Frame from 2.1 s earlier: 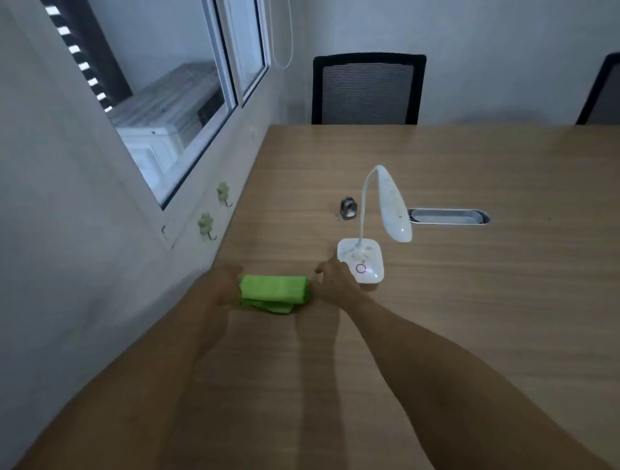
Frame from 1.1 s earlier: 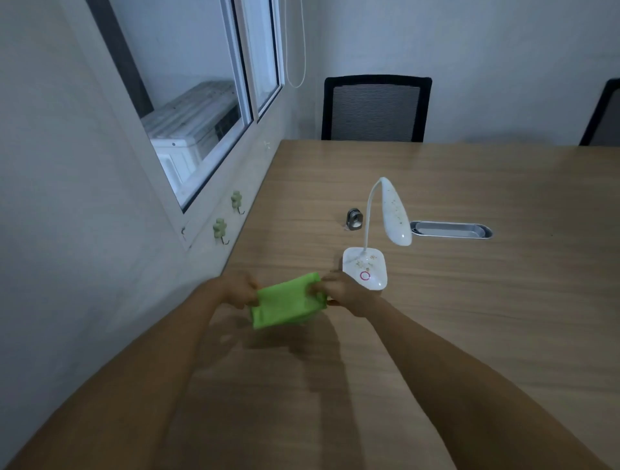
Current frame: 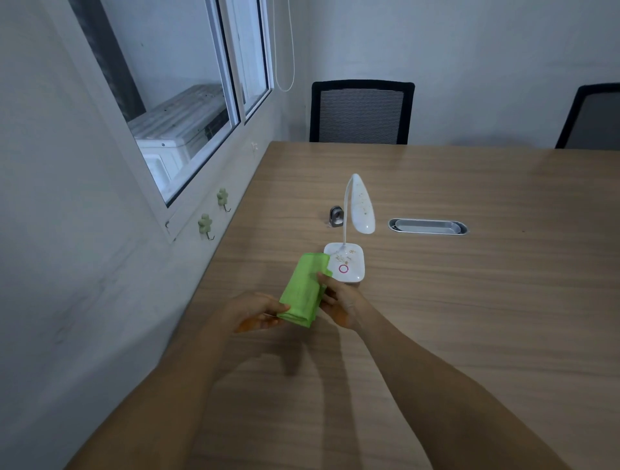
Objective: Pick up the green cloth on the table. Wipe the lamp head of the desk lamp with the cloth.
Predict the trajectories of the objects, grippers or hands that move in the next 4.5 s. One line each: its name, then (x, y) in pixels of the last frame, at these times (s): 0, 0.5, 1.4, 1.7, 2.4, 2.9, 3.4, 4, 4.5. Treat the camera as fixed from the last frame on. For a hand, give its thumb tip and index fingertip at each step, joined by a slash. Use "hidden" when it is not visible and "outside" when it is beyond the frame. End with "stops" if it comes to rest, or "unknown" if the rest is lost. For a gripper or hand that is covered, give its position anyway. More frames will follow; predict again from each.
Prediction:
green cloth: (305, 289) (324, 291) (403, 188) (369, 187) (382, 185) (366, 248) (362, 237) (358, 236) (370, 197)
left hand: (289, 310)/(289, 310) (299, 317)/(298, 319) (361, 176)/(358, 180) stops
right hand: (312, 277)/(313, 274) (321, 292)/(323, 282) (416, 213)/(406, 179) (402, 205)/(376, 177) (424, 200)/(392, 182) (399, 251)/(366, 246) (388, 247)/(361, 240) (400, 247)/(363, 233) (409, 212)/(376, 190)

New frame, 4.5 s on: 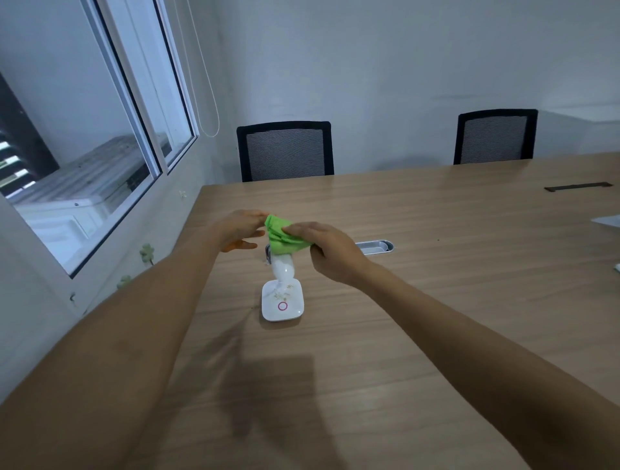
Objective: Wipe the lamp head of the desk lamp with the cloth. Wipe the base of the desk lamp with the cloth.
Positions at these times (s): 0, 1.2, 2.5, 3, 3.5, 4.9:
green cloth: (285, 236) (286, 231) (281, 241) (291, 238) (344, 276) (298, 286)
left hand: (277, 218)/(279, 218) (275, 221)/(279, 218) (277, 215)/(280, 219) (280, 217)/(280, 219) (264, 213)/(263, 213) (212, 359)/(206, 345)
right hand: (322, 246)/(290, 229) (323, 239)/(292, 221) (314, 247)/(289, 237) (333, 249)/(300, 231) (358, 281)/(340, 260) (297, 297)/(299, 283)

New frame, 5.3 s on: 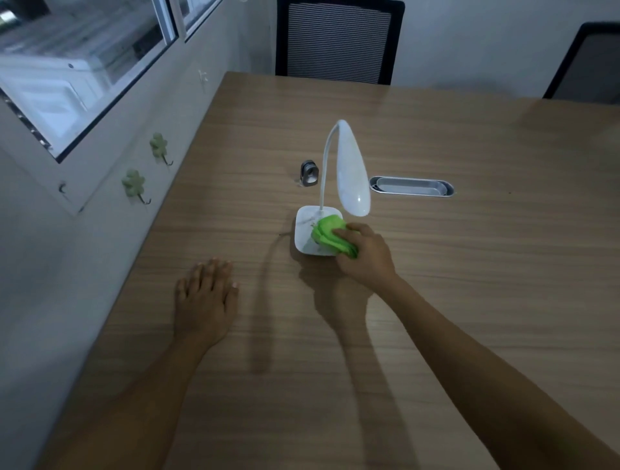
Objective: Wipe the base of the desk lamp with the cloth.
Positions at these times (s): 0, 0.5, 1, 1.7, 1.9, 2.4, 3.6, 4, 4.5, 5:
green cloth: (332, 235) (313, 231) (306, 227) (273, 232) (290, 212) (320, 235) (360, 234) (359, 229) (354, 220) (338, 233)
right hand: (340, 255)/(335, 231) (317, 253)/(316, 225) (310, 252)/(310, 224) (271, 247)/(281, 232) (283, 231)/(296, 215) (319, 261)/(325, 234) (356, 249)/(361, 232) (353, 243)/(359, 226) (343, 225)/(356, 214) (335, 252)/(340, 229)

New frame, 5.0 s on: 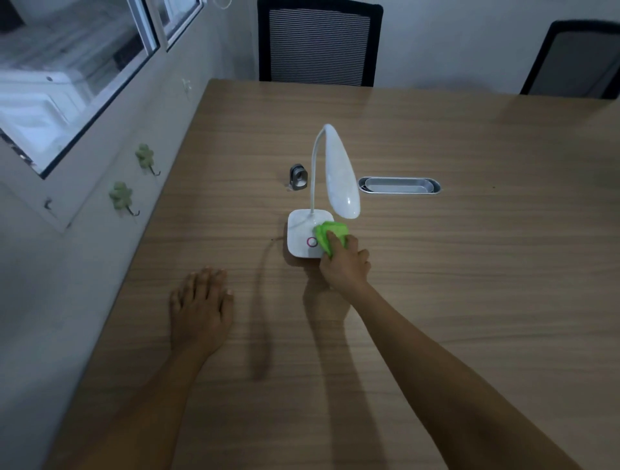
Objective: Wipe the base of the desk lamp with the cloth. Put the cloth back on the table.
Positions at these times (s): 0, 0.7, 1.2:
green cloth: (330, 235) (263, 235) (227, 224)
right hand: (328, 255)/(331, 232) (268, 257)/(276, 220) (244, 237)/(229, 214)

